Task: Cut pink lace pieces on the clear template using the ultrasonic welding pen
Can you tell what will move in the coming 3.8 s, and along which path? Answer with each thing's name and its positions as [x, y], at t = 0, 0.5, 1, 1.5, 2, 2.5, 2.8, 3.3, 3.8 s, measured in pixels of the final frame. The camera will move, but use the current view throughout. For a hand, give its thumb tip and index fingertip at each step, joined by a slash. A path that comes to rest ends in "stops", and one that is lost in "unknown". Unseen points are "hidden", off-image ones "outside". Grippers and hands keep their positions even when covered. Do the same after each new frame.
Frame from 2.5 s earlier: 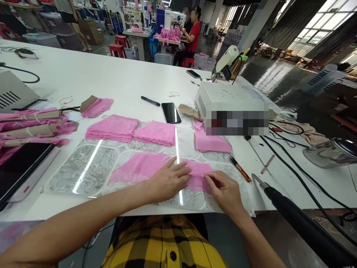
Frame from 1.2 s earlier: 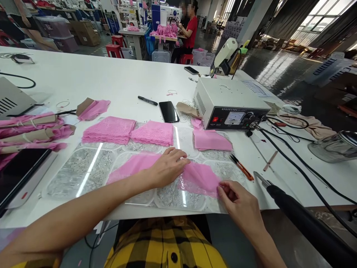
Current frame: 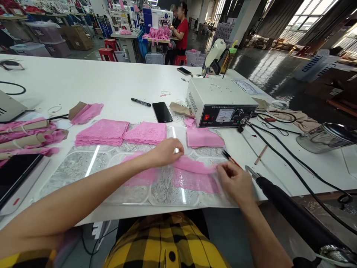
black ultrasonic welding pen: [293, 214] [293, 214] [293, 214] [293, 214] [293, 214] [305, 216] [328, 209] [315, 217] [310, 214]
pink lace piece: [195, 170] [196, 174] [195, 175] [194, 176] [199, 177] [195, 173] stops
left hand: [181, 151]/[182, 156] [178, 174]/[176, 179] [176, 178]/[175, 183] [176, 180]/[176, 184] [191, 180]/[196, 182] [205, 189]/[214, 188] [204, 189]/[215, 189] stops
right hand: [218, 166]/[219, 173] [222, 185]/[219, 189] [223, 190]/[221, 192] [224, 192]/[220, 188] [253, 202]/[252, 200] [275, 193]/[298, 187] [339, 206]/[336, 197] [306, 209]/[298, 201] [301, 208]/[292, 198]

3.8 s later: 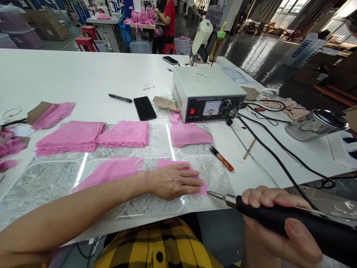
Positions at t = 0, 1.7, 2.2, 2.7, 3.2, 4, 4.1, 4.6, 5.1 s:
black ultrasonic welding pen: [298, 225] [230, 210] [201, 209] [197, 205] [187, 205] [153, 205] stops
pink lace piece: [113, 171] [113, 171] [113, 171] [113, 171] [121, 181] [118, 179] [120, 180] [118, 181] [112, 183]
left hand: [187, 193]/[200, 193] [142, 188]/[163, 188] [145, 190]/[163, 190] [146, 190]/[162, 191] [117, 193]/[134, 186] [95, 181]/[101, 174] [95, 183]/[99, 177] [89, 186]/[93, 188] [84, 187]/[89, 188]
right hand: [288, 217]/[279, 205] [229, 208]/[226, 190] [196, 206]/[195, 189] [189, 203]/[189, 190] [185, 203]/[188, 192] [147, 203]/[152, 188] [148, 202]/[153, 187] [148, 203]/[151, 188] [149, 202]/[152, 185]

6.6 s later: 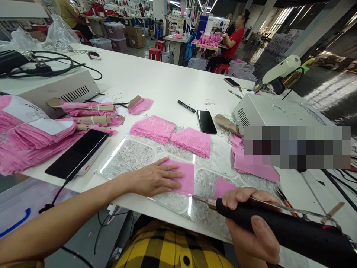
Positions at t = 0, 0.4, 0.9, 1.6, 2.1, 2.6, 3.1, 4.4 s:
left hand: [170, 192]/[182, 189] [169, 195]/[181, 190] [170, 195]/[180, 192] [169, 195]/[177, 193] [184, 193]/[180, 196] [183, 192]/[181, 195] [183, 195]/[182, 197] [184, 208]/[188, 198]
right hand: [257, 215]/[256, 200] [259, 216]/[258, 201] [261, 215]/[262, 200] [264, 224]/[262, 206] [260, 220]/[260, 203] [262, 222]/[262, 205] [264, 222]/[263, 206] [259, 223]/[257, 207]

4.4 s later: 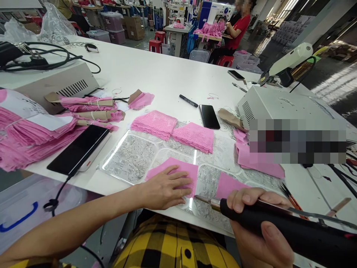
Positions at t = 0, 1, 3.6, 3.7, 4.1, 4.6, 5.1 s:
black ultrasonic welding pen: [286, 228] [280, 216] [200, 206] [200, 205] [199, 201] [198, 197] [197, 193]
left hand: [186, 203]/[190, 194] [173, 183]/[183, 180] [151, 182]/[166, 189] [151, 182]/[165, 189] [151, 183]/[165, 190] [151, 183]/[164, 191] [148, 174]/[160, 182]
right hand: [267, 220]/[265, 204] [259, 210]/[259, 198] [197, 203]/[200, 191] unknown

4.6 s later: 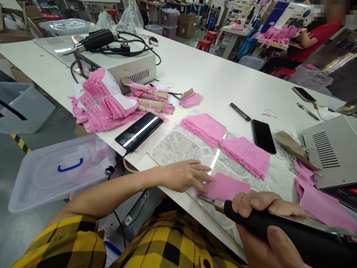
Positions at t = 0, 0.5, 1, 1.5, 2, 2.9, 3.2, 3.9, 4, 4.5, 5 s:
black ultrasonic welding pen: [295, 234] [290, 228] [292, 226] [349, 226] [328, 208] [323, 212] [328, 214] [317, 211] [341, 217] outside [355, 212]
left hand: [191, 182]/[204, 196] [191, 173]/[202, 185] [189, 174]/[202, 187] [201, 191]/[212, 193] [201, 192]/[210, 192] [201, 190]/[208, 195] [193, 180]/[207, 190] [187, 182]/[202, 195] [189, 180]/[205, 193] [208, 181]/[220, 181] [208, 181]/[220, 181]

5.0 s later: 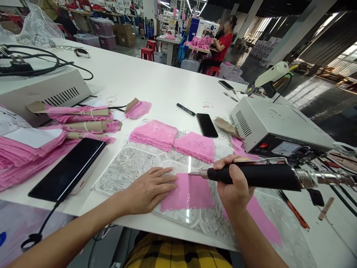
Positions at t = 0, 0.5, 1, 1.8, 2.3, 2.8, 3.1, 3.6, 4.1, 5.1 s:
black ultrasonic welding pen: [254, 175] [269, 177] [281, 178] [278, 178] [293, 190] [294, 192] [303, 200] [300, 202] [353, 210] [332, 196]
left hand: [168, 193]/[180, 187] [167, 192]/[180, 186] [167, 192]/[179, 187] [167, 192]/[180, 186] [167, 193]/[180, 187] [167, 192]/[182, 186] [167, 192]/[181, 186] [167, 192]/[181, 186] [166, 190]/[183, 185] [234, 221]/[237, 208]
right hand: [232, 165]/[236, 164] [243, 166]/[247, 166] [252, 164]/[256, 165] [252, 166]/[255, 167] [264, 177]/[265, 176] [265, 177]/[267, 176] [274, 186]/[276, 184] [271, 189]/[272, 187] [312, 192]/[313, 188] [297, 181]/[298, 178]

